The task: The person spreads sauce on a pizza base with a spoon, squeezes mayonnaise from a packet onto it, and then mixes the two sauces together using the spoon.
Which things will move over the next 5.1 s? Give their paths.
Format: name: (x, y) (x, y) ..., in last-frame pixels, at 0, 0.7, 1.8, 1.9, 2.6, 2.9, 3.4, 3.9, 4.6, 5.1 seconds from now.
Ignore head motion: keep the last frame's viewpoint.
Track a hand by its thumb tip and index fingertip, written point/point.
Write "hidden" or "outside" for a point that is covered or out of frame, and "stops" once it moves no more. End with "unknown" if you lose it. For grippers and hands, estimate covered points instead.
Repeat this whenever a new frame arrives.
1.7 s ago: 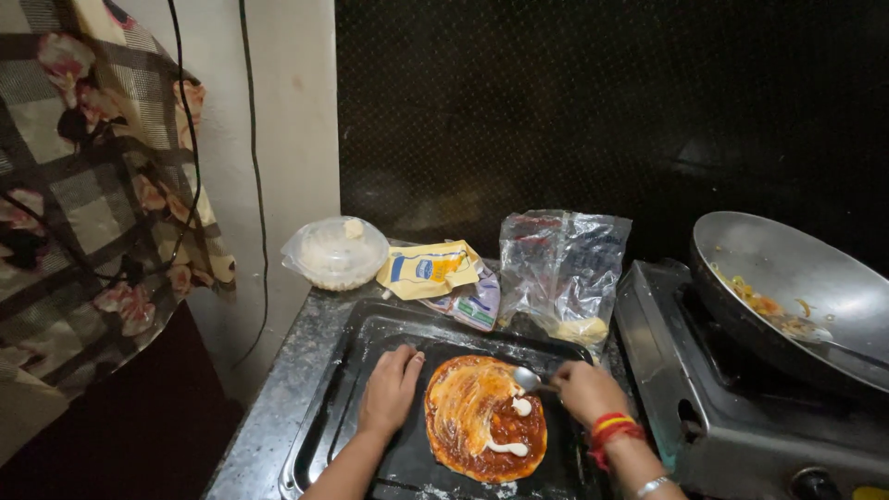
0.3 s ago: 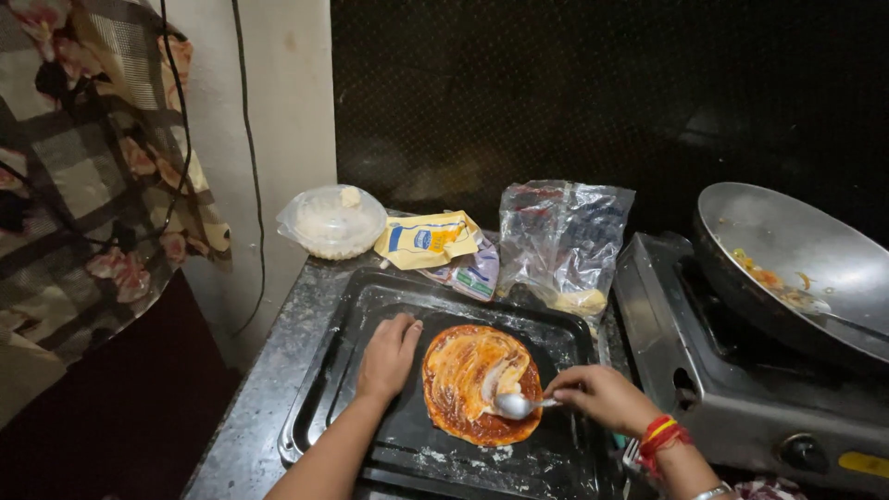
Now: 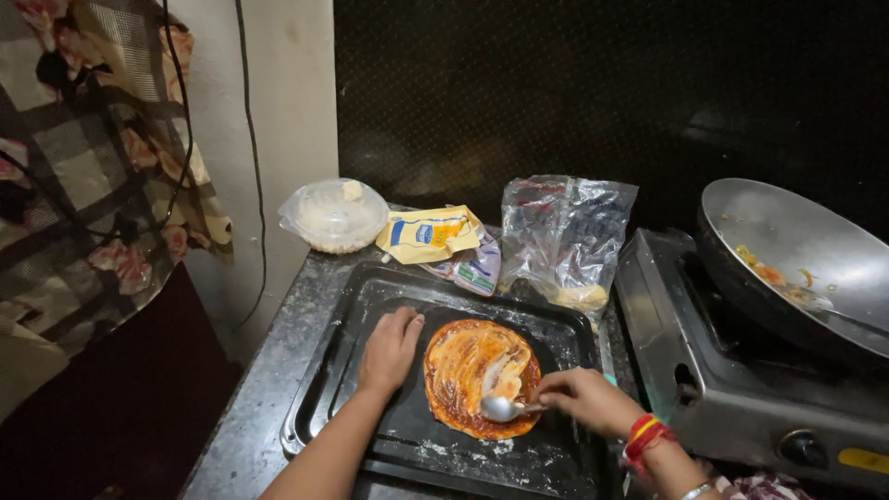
metal spoon: (514, 410) (532, 415) (532, 375) (533, 367) (504, 353) (501, 346) (513, 346) (456, 361) (523, 365) (497, 351)
right hand: (546, 395)/(540, 394) (560, 400)/(555, 396) (556, 373)/(552, 374) (558, 370)/(556, 369) (528, 354)/(524, 352) (524, 342)/(521, 340) (535, 343)/(534, 343) (481, 357)/(480, 350) (553, 364)/(548, 367) (522, 354)/(518, 353)

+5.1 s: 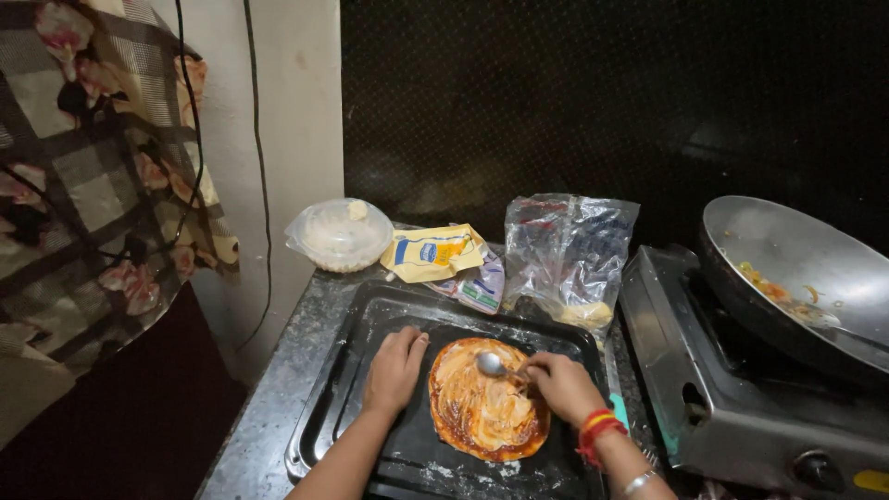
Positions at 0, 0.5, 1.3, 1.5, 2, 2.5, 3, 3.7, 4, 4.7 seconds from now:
metal spoon: (501, 369) (484, 430) (522, 421) (492, 425) (518, 436) (553, 421) (541, 390) (524, 377) (553, 383) (543, 391)
right hand: (527, 373)/(522, 372) (515, 418)/(510, 414) (546, 412)/(536, 404) (526, 419)/(519, 409) (552, 424)/(545, 416) (579, 414)/(574, 411) (564, 393)/(558, 389) (554, 375)/(549, 373) (580, 385)/(574, 383) (569, 394)/(564, 393)

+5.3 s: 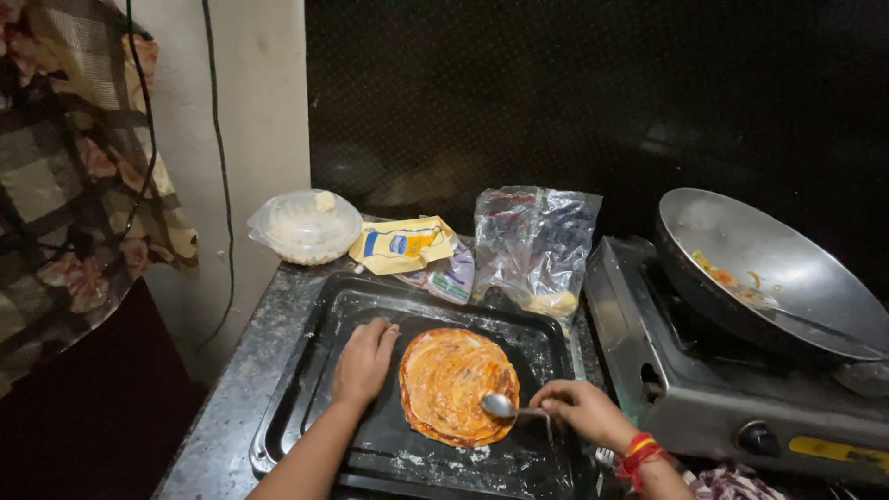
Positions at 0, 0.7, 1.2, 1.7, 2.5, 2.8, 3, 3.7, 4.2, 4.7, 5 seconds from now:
metal spoon: (513, 410) (498, 369) (490, 350) (438, 372) (431, 365) (448, 414) (465, 401) (474, 428) (524, 390) (524, 389) (524, 380)
right hand: (544, 401)/(534, 401) (523, 374)/(517, 372) (516, 349)/(512, 350) (468, 363)/(460, 360) (459, 360)/(457, 358) (479, 402)/(472, 396) (496, 395)/(489, 391) (503, 419)/(494, 412) (555, 391)/(544, 383) (553, 386)/(542, 381) (555, 384)/(549, 384)

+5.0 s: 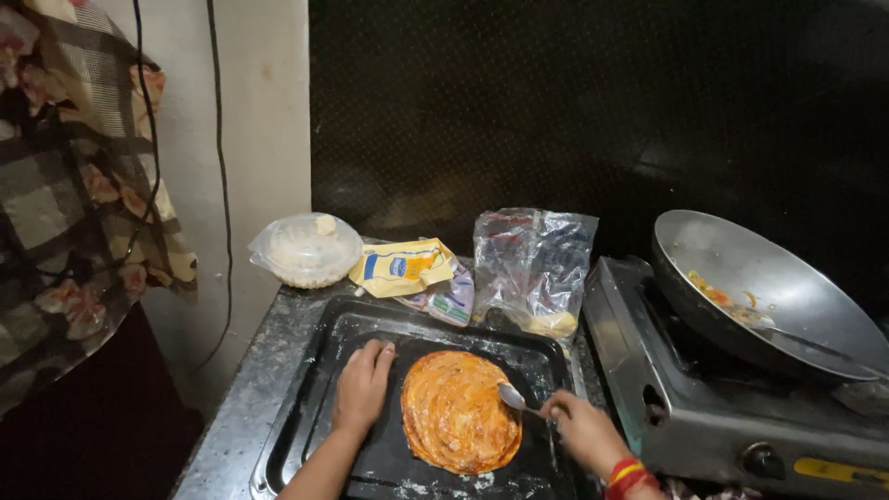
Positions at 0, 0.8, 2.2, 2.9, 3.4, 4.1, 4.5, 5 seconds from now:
metal spoon: (522, 404) (514, 397) (465, 420) (489, 410) (477, 389) (424, 373) (426, 383) (432, 372)
right hand: (554, 407)/(548, 408) (535, 407)/(537, 411) (480, 443)/(486, 436) (498, 423)/(504, 429) (485, 400)/(489, 405) (433, 386)/(439, 390) (451, 395)/(449, 384) (449, 381)/(454, 381)

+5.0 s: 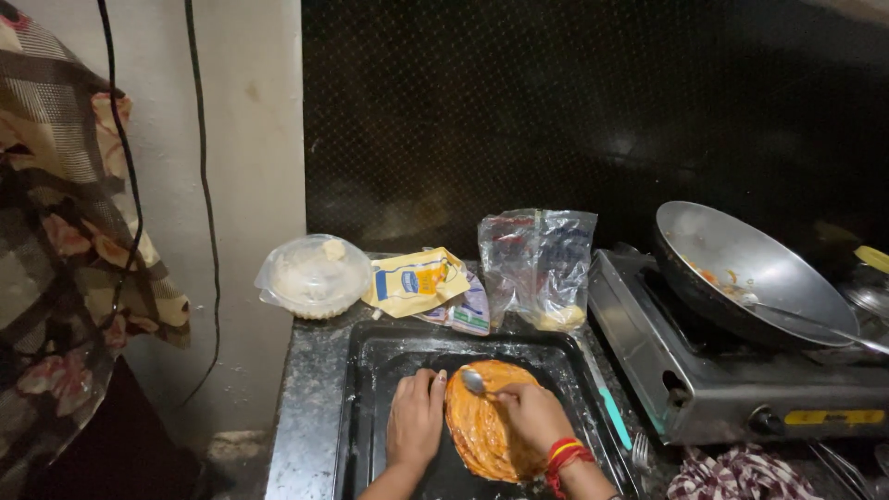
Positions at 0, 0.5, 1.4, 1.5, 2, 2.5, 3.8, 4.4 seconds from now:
metal spoon: (482, 389) (503, 382) (494, 431) (525, 411) (496, 446) (508, 466) (566, 436) (573, 432)
right hand: (503, 396)/(504, 394) (517, 390)/(520, 387) (524, 445)/(518, 437) (546, 428)/(542, 424) (527, 456)/(520, 446) (538, 473)/(528, 459) (590, 450)/(584, 439) (593, 447)/(591, 439)

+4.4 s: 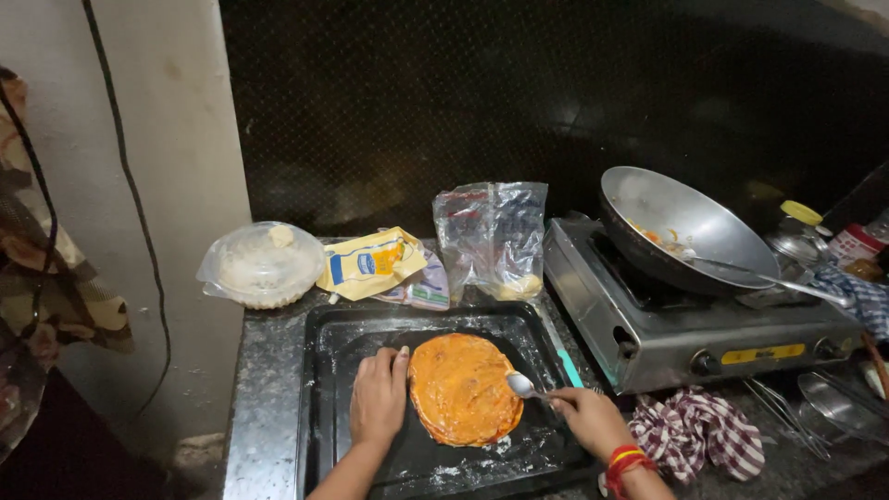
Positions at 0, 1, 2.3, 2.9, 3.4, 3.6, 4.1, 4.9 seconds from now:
metal spoon: (533, 392) (529, 391) (507, 399) (531, 400) (531, 336) (533, 321) (547, 308) (552, 288)
left hand: (403, 353)/(396, 359) (403, 351)/(396, 358) (402, 350)/(396, 359) (402, 351)/(395, 359) (521, 342)/(518, 324) (541, 316)/(537, 306) (556, 294)/(548, 283) (563, 287)/(563, 276)
right hand: (553, 403)/(551, 396) (546, 404)/(543, 398) (531, 406)/(528, 401) (559, 403)/(555, 394) (541, 332)/(545, 313) (543, 295)/(551, 267) (551, 274)/(546, 269) (540, 305)/(538, 299)

